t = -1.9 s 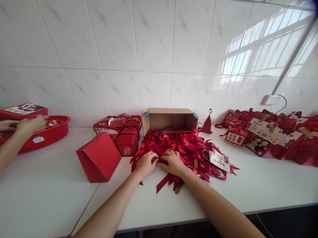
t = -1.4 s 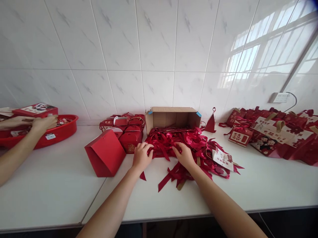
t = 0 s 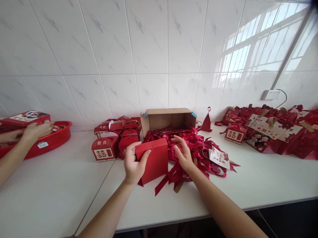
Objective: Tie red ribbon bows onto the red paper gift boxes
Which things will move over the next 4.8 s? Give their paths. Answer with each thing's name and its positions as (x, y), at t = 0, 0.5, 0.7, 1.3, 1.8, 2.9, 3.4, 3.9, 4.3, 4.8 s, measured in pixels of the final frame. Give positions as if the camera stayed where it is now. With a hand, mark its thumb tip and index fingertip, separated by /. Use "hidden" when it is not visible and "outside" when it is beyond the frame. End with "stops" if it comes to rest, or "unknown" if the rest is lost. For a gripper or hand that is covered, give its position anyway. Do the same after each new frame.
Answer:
red paper gift box: (153, 160) (156, 163) (156, 162) (156, 162) (156, 162) (154, 168) stops
white printed wedding card: (219, 158) (219, 158) (219, 158) (217, 156) (222, 132) (156, 159) stops
left hand: (148, 149)/(139, 143) (149, 148)/(149, 152) (149, 148)/(148, 153) (149, 147)/(147, 152) (149, 148)/(148, 153) (151, 152)/(147, 153) (149, 150)/(147, 149) (148, 150)/(147, 148) (148, 150)/(147, 149) (150, 150)/(147, 145)
right hand: (175, 146)/(173, 137) (168, 149)/(168, 149) (185, 149)/(183, 146) (219, 160)/(226, 160) (230, 138)/(232, 139) (155, 136)/(157, 137) (157, 144)/(160, 148) (156, 147)/(158, 148) stops

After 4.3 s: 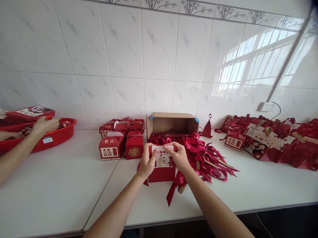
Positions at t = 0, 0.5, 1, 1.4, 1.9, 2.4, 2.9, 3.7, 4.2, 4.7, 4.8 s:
red paper gift box: (161, 166) (161, 167) (160, 165) (160, 164) (161, 166) (167, 171) (167, 171) (167, 173) (163, 164) stops
white printed wedding card: (163, 157) (163, 157) (162, 155) (162, 154) (163, 156) (168, 162) (168, 162) (170, 163) (164, 154) stops
red handle strap: hidden hidden hidden (170, 135) (164, 133) (159, 149) (156, 148) (159, 142) (175, 128) (152, 159) (152, 159)
left hand: (157, 149)/(155, 148) (158, 150)/(154, 145) (157, 150)/(155, 152) (157, 151)/(155, 152) (160, 151)/(157, 154) (165, 156)/(163, 159) (165, 156)/(163, 156) (167, 156)/(162, 159) (161, 151)/(159, 150) (161, 153)/(161, 153) (161, 153)/(162, 153)
right hand: (164, 147)/(165, 148) (163, 147)/(164, 148) (179, 139)/(176, 140) (172, 137)/(172, 137) (174, 140)/(172, 139) (171, 148)/(168, 145) (169, 152)/(168, 147) (171, 149)/(171, 149) (181, 142)/(182, 141) (171, 152)/(167, 155) (172, 153)/(168, 157)

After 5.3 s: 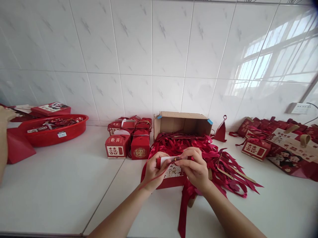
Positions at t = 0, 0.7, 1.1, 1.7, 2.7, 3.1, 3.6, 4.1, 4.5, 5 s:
red paper gift box: (171, 175) (172, 175) (176, 164) (178, 162) (172, 166) (175, 165) stops
white printed wedding card: (172, 167) (174, 169) (176, 158) (179, 158) (173, 162) (175, 160) (176, 159) stops
red handle strap: (160, 172) (155, 169) (158, 156) (163, 154) (165, 160) (167, 163) stops
left hand: (170, 159)/(170, 160) (166, 162)/(171, 162) (154, 153)/(163, 154) (155, 147)/(154, 147) (167, 157)/(168, 160) (168, 159)/(171, 166) (168, 161)/(172, 167) (169, 165)/(175, 165) (168, 170)/(173, 163) (169, 173)/(175, 162)
right hand: (182, 160)/(176, 164) (177, 162)/(181, 156) (181, 162)/(185, 165) (184, 158)/(187, 160) (172, 172)/(176, 174) (174, 170)/(178, 171) (174, 169)/(177, 170) (175, 169)/(177, 168) (175, 168)/(175, 163) (175, 169)/(174, 166)

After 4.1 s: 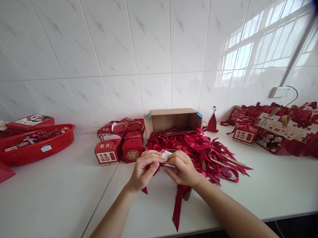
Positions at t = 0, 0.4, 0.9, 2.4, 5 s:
red paper gift box: (165, 163) (165, 162) (164, 162) (162, 163) (256, 142)
white printed wedding card: (166, 157) (167, 157) (165, 156) (163, 156) (259, 129)
left hand: (159, 164)/(166, 164) (158, 170)/(164, 162) (159, 172)/(165, 161) (161, 164)/(164, 163) (142, 151)/(119, 148)
right hand: (166, 167)/(168, 167) (166, 167)/(165, 162) (166, 167)/(165, 165) (168, 165)/(163, 163) (257, 150)/(264, 143)

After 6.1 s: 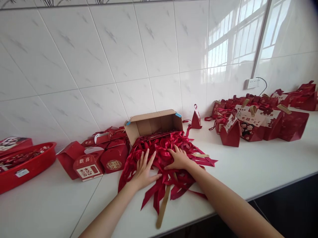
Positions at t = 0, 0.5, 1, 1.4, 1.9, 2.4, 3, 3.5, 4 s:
red paper gift box: (70, 158) (70, 158) (70, 158) (70, 158) (70, 158) (70, 158) (70, 158) (65, 162) (83, 142)
white printed wedding card: hidden hidden (157, 154) (157, 154) (157, 154) (154, 148) (176, 139) (193, 138) (181, 137)
pile of red ribbons: (164, 161) (163, 151) (160, 152) (158, 156) (153, 158) (144, 161) stops
left hand: (160, 173)/(155, 152) (143, 155)/(144, 151) (139, 156)/(135, 144) (161, 162)/(158, 160) (149, 152)/(150, 152) (145, 149)/(145, 148) (122, 143)/(115, 137) (61, 157)/(55, 162) (71, 131)/(58, 125)

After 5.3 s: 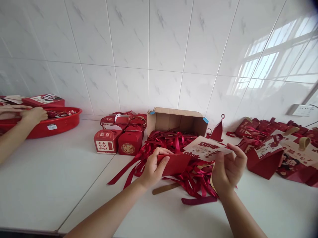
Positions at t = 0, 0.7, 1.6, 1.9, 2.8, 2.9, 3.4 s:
red paper gift box: (174, 164) (175, 166) (171, 170) stops
white printed wedding card: (207, 149) (182, 158) (176, 163) (176, 162) stops
left hand: (168, 156)/(169, 156) (165, 163)/(170, 160) (166, 154)/(166, 157) (157, 147)/(153, 149) (167, 154)/(164, 151) stops
right hand: (218, 154)/(228, 146) (196, 160)/(202, 152) (185, 159)/(184, 153) (183, 156)/(183, 155) (179, 159)/(179, 157) stops

